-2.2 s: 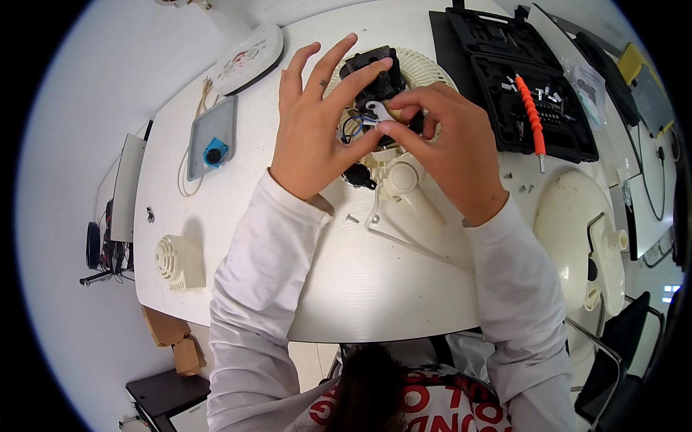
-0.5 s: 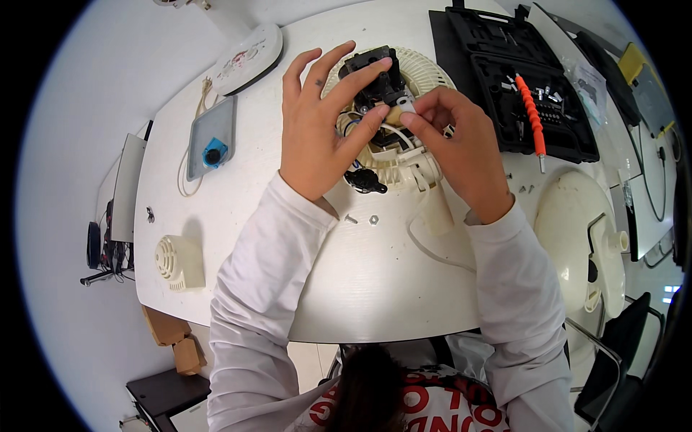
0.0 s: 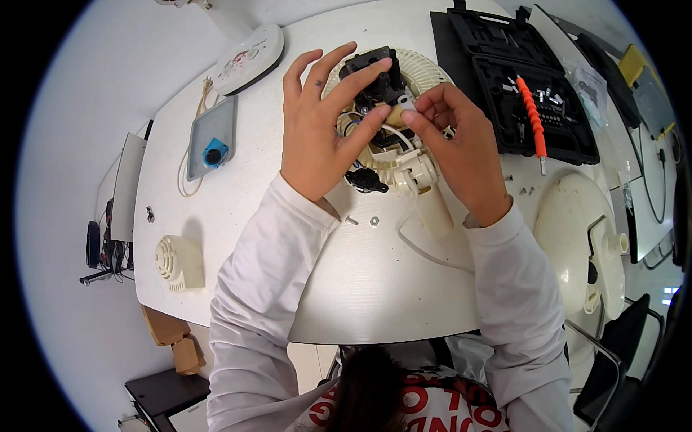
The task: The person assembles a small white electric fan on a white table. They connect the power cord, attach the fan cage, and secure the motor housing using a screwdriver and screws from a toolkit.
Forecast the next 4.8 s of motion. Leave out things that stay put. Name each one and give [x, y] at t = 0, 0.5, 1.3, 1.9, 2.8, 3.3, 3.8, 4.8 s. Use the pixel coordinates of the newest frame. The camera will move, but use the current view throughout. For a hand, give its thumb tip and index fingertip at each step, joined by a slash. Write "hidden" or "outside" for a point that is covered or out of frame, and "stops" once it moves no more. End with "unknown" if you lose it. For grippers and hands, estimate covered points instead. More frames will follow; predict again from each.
small metal screw: [531, 190] [531, 190] [531, 190] [518, 183] [502, 174] [503, 176] [404, 113] [400, 110]
left hand: [378, 111]/[384, 67] [382, 109]/[387, 69] [374, 99]/[381, 63] [389, 99]/[383, 61] [392, 101]/[385, 59] [386, 100]/[390, 65] [385, 102]/[391, 65] [375, 106]/[388, 66]

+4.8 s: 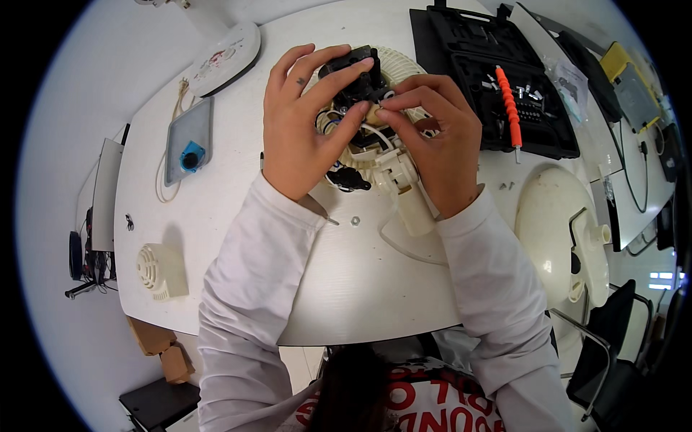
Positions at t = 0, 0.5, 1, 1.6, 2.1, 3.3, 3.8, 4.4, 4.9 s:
white fan body with black motor: [368, 125] [367, 124] [367, 125] [367, 126] [372, 131] [377, 136] [375, 135] stops
left hand: [354, 105]/[368, 65] [352, 106]/[368, 66] [351, 106]/[369, 64] [353, 106]/[369, 67] [356, 108]/[372, 68] [376, 115]/[384, 84] [369, 105]/[380, 83] [370, 108]/[378, 75] [370, 105]/[378, 82]
right hand: [384, 113]/[390, 104] [381, 119]/[390, 111] [381, 114]/[394, 106] [386, 114]/[388, 89] [396, 109]/[398, 91] [418, 126]/[422, 100] [405, 127]/[402, 107] [409, 123]/[414, 96] [406, 110]/[413, 88]

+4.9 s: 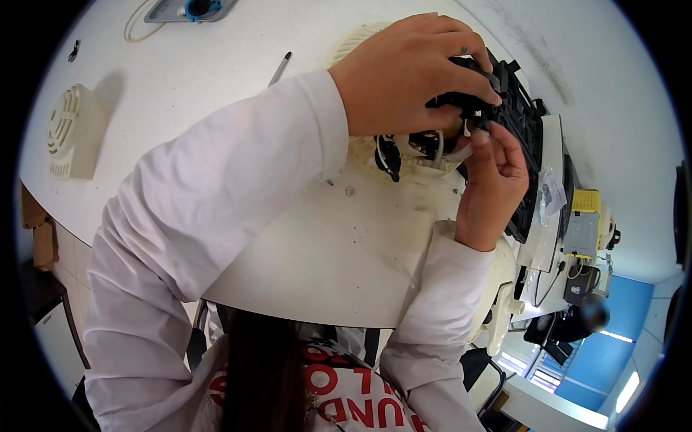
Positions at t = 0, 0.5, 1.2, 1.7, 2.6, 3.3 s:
left hand: [453, 108]/[483, 102] [456, 109]/[491, 100] [457, 107]/[492, 99] [455, 109]/[494, 99] [437, 104]/[487, 97] [450, 117]/[484, 103]
right hand: [469, 134]/[485, 123] [468, 134]/[480, 122] [462, 134]/[477, 123] [461, 133]/[475, 123] stops

